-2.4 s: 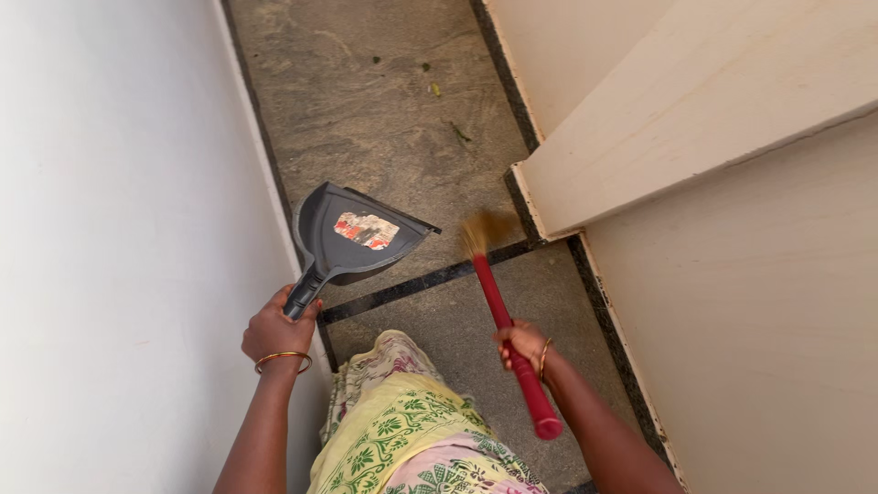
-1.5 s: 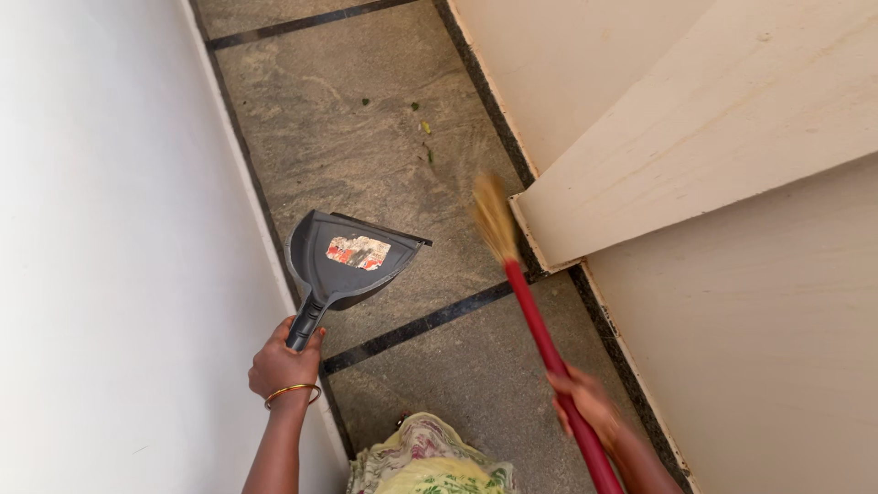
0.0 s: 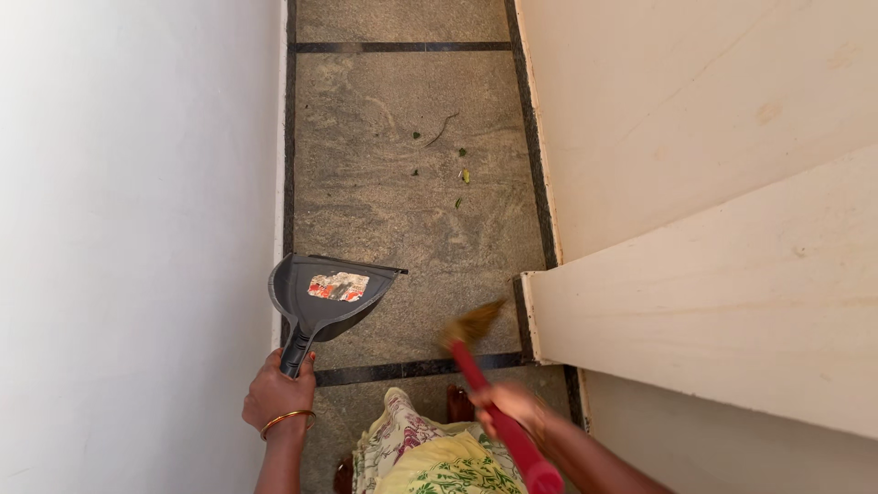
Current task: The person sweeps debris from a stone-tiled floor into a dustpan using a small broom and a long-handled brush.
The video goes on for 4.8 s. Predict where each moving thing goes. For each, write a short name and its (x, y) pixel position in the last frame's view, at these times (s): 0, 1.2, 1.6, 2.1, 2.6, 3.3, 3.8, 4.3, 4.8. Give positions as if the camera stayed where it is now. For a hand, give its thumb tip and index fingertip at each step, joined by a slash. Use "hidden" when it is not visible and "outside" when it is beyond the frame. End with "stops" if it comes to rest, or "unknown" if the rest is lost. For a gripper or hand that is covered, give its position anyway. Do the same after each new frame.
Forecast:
dark grey dustpan with sticker: (325, 298) (279, 409) (260, 482) (258, 449) (275, 420) (293, 359) (266, 374) (239, 367) (214, 382)
red-handled grass broom: (487, 395) (443, 471) (443, 379) (503, 405) outside (493, 382) (414, 460) (426, 318) (408, 332)
left hand: (310, 359)/(282, 352) (268, 490)/(234, 487) outside outside outside (282, 439)/(249, 433) (254, 460)/(220, 458) (228, 453)/(192, 452) (202, 474)/(166, 474)
right hand: (480, 397)/(480, 401) outside (446, 409)/(451, 391) (515, 431)/(518, 422) outside (507, 407)/(505, 386) (476, 478)/(465, 464) (433, 350)/(433, 327) (412, 358)/(414, 328)

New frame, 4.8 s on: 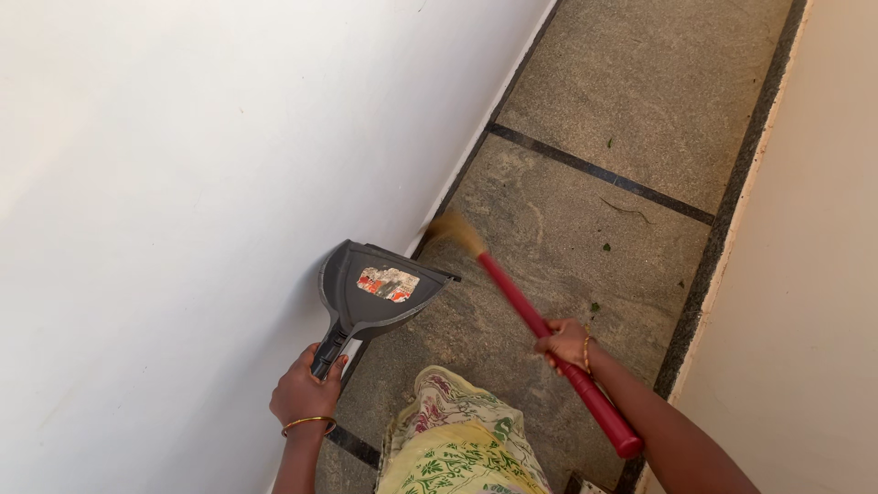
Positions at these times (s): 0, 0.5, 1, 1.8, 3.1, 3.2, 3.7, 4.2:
dark grey dustpan with sticker: (375, 294) (389, 306) (376, 329) (410, 290) (514, 223) (520, 231) (532, 241) (531, 243)
red-handled grass broom: (538, 325) (459, 486) (542, 361) (629, 407) outside outside outside (629, 421)
left hand: (346, 360)/(320, 348) (363, 371)/(336, 359) (343, 403)/(317, 390) (369, 349)/(346, 335) (466, 260)/(449, 240) (469, 265)/(453, 244) (480, 269)/(465, 248) (479, 271)/(463, 251)
right hand: (535, 350)/(542, 325) outside (538, 384)/(543, 372) (632, 430)/(635, 425) outside outside outside (613, 456)/(615, 447)

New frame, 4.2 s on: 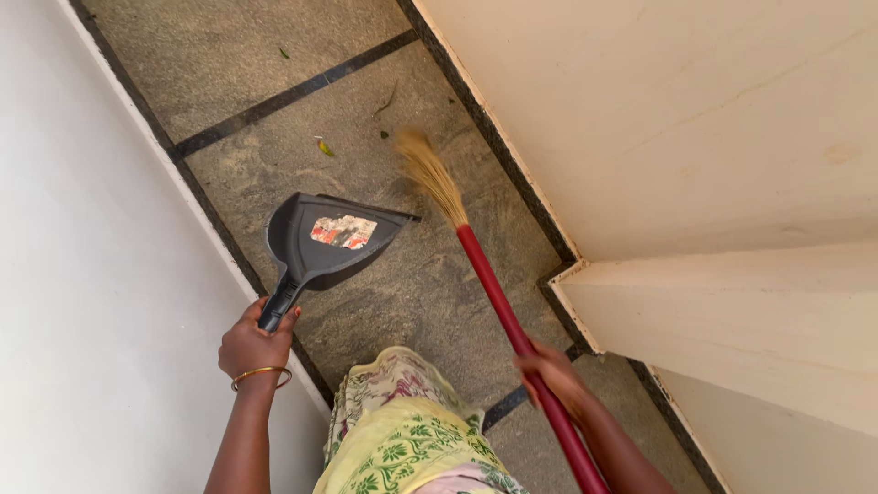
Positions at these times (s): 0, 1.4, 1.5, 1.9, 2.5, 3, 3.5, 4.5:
dark grey dustpan with sticker: (328, 243) (139, 325) (136, 326) (157, 306) (206, 329) (188, 377) (139, 386) (154, 406)
red-handled grass broom: (510, 322) (370, 268) (358, 265) (360, 271) (355, 305) (332, 355) (319, 391) (297, 254)
left hand: (299, 310)/(269, 301) (134, 416)/(100, 418) (127, 417)/(92, 420) (150, 394)/(112, 394) (192, 416)/(163, 413) (180, 467)/(156, 463) (134, 490)/(101, 490) outside
right hand: (515, 364)/(516, 348) (379, 301)/(387, 289) (365, 300)/(372, 278) (367, 299)/(375, 292) (364, 328)/(365, 313) (357, 365)/(352, 338) (388, 376)/(370, 343) (311, 296)/(315, 261)

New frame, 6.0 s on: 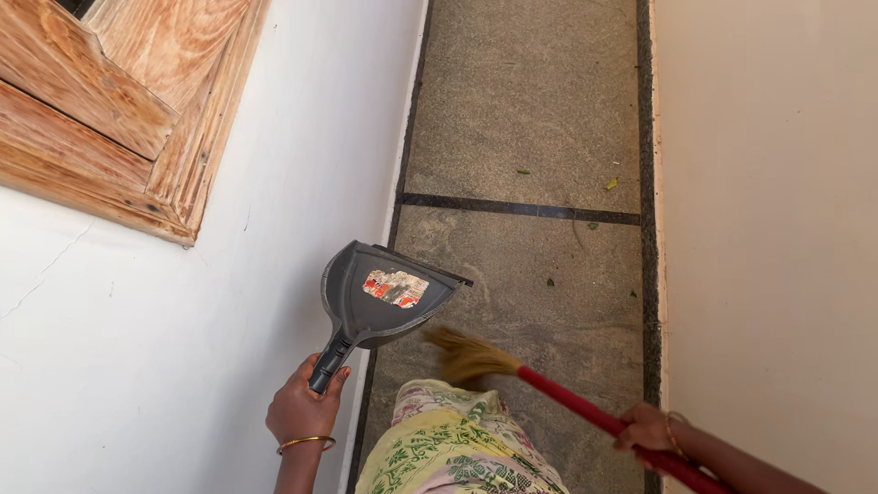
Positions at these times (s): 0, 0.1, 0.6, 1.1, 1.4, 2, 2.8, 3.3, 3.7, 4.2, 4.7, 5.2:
dark grey dustpan with sticker: (381, 298) (383, 298) (408, 277) (416, 263) (432, 238) (490, 181) (556, 196) (563, 195) (565, 203) (602, 220) (644, 256) (690, 291)
red-handled grass broom: (583, 408) (626, 375) (514, 399) (571, 337) (641, 322) (670, 269) (621, 342) (758, 485) (663, 314) (769, 433) outside outside
left hand: (350, 369)/(320, 356) (349, 369)/(321, 356) (374, 344)/(347, 332) (386, 330)/(360, 322) (400, 297)/(378, 286) (454, 225)/(433, 213) (514, 231)/(493, 213) (524, 234)/(503, 217) (524, 240)/(503, 224) (557, 260)/(533, 240) (590, 287)/(568, 264) (630, 321)/(609, 292)
right hand: (618, 435)/(616, 427) (634, 405)/(639, 401) (531, 416)/(536, 413) (583, 372)/(585, 364) (644, 349)/(648, 348) (666, 293)/(676, 284) (617, 347)/(616, 351) (729, 449)/(721, 457) (668, 343)/(661, 345) (763, 451)/(754, 449) outside outside

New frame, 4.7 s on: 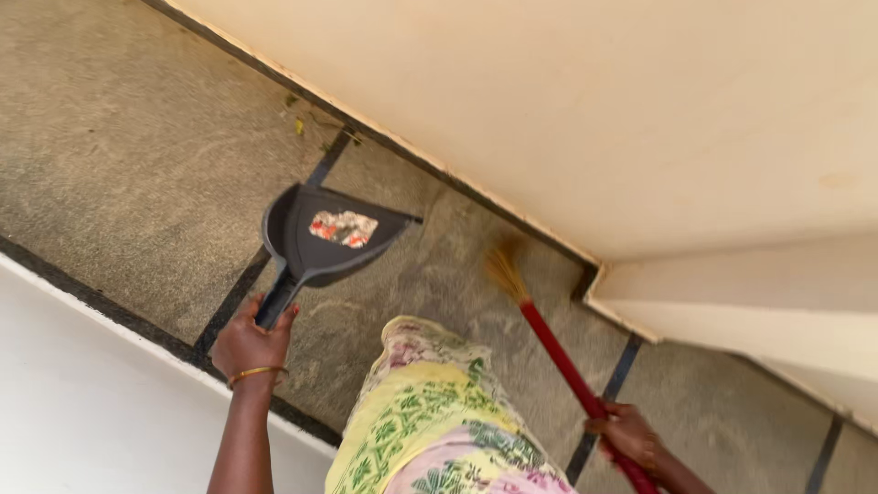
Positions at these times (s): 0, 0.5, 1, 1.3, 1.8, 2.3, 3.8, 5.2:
dark grey dustpan with sticker: (328, 240) (384, 249) (380, 253) (337, 254) (310, 244) (364, 240) (255, 230) (180, 201)
red-handled grass broom: (571, 373) (591, 383) (579, 370) (610, 389) (541, 354) (492, 298) (411, 263) (392, 276)
thin dark twig: (315, 153) (315, 153) (315, 153) (315, 153) (315, 153) (315, 153) (299, 136) (176, 52)
left hand: (294, 310)/(261, 298) (348, 316)/(317, 299) (343, 319)/(313, 301) (309, 325)/(276, 312) (285, 320)/(249, 311) (335, 309)/(301, 295) (226, 302)/(187, 291) (158, 284)/(119, 281)
right hand: (593, 426)/(598, 416) (614, 447)/(620, 423) (590, 413)/(588, 397) (590, 387)/(589, 396) (563, 407)/(562, 399) (494, 316)/(493, 311) (413, 287)/(414, 282) (403, 319)/(410, 304)

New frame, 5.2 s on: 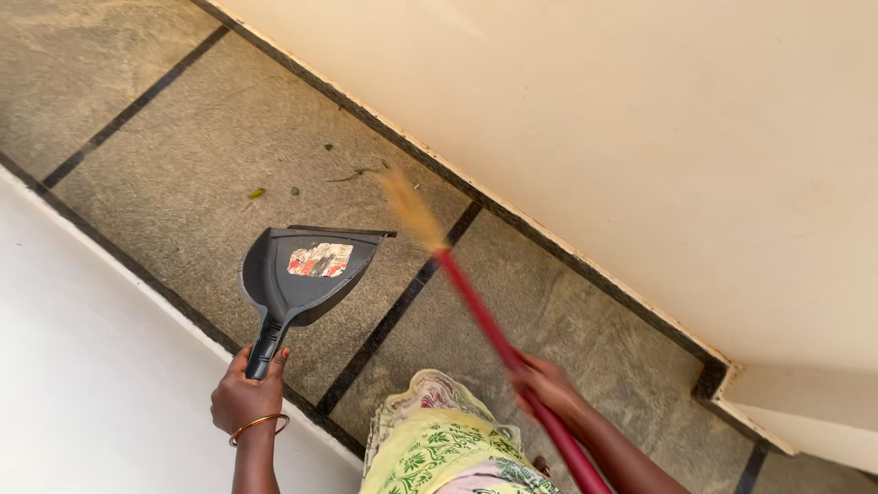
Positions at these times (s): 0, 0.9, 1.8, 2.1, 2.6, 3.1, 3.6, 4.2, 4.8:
dark grey dustpan with sticker: (303, 274) (299, 273) (303, 270) (304, 285) (284, 261) (270, 271) (199, 289) (123, 323) (122, 402)
red-handled grass broom: (494, 333) (567, 353) (569, 324) (502, 275) (525, 301) (512, 304) (460, 279) (367, 277) (357, 245)
left hand: (289, 353)/(256, 352) (283, 350)/(253, 350) (304, 361)/(269, 367) (303, 368)/(266, 374) (285, 342)/(247, 345) (268, 347)/(228, 350) (205, 374)/(170, 382) (139, 402)/(98, 418) (155, 472)/outside
right hand: (512, 378)/(514, 361) (588, 394)/(586, 397) (558, 329)/(562, 335) (518, 310)/(514, 306) (553, 339)/(548, 310) (544, 337)/(540, 320) (467, 297)/(468, 298) (377, 299)/(386, 295) (380, 256)/(387, 253)

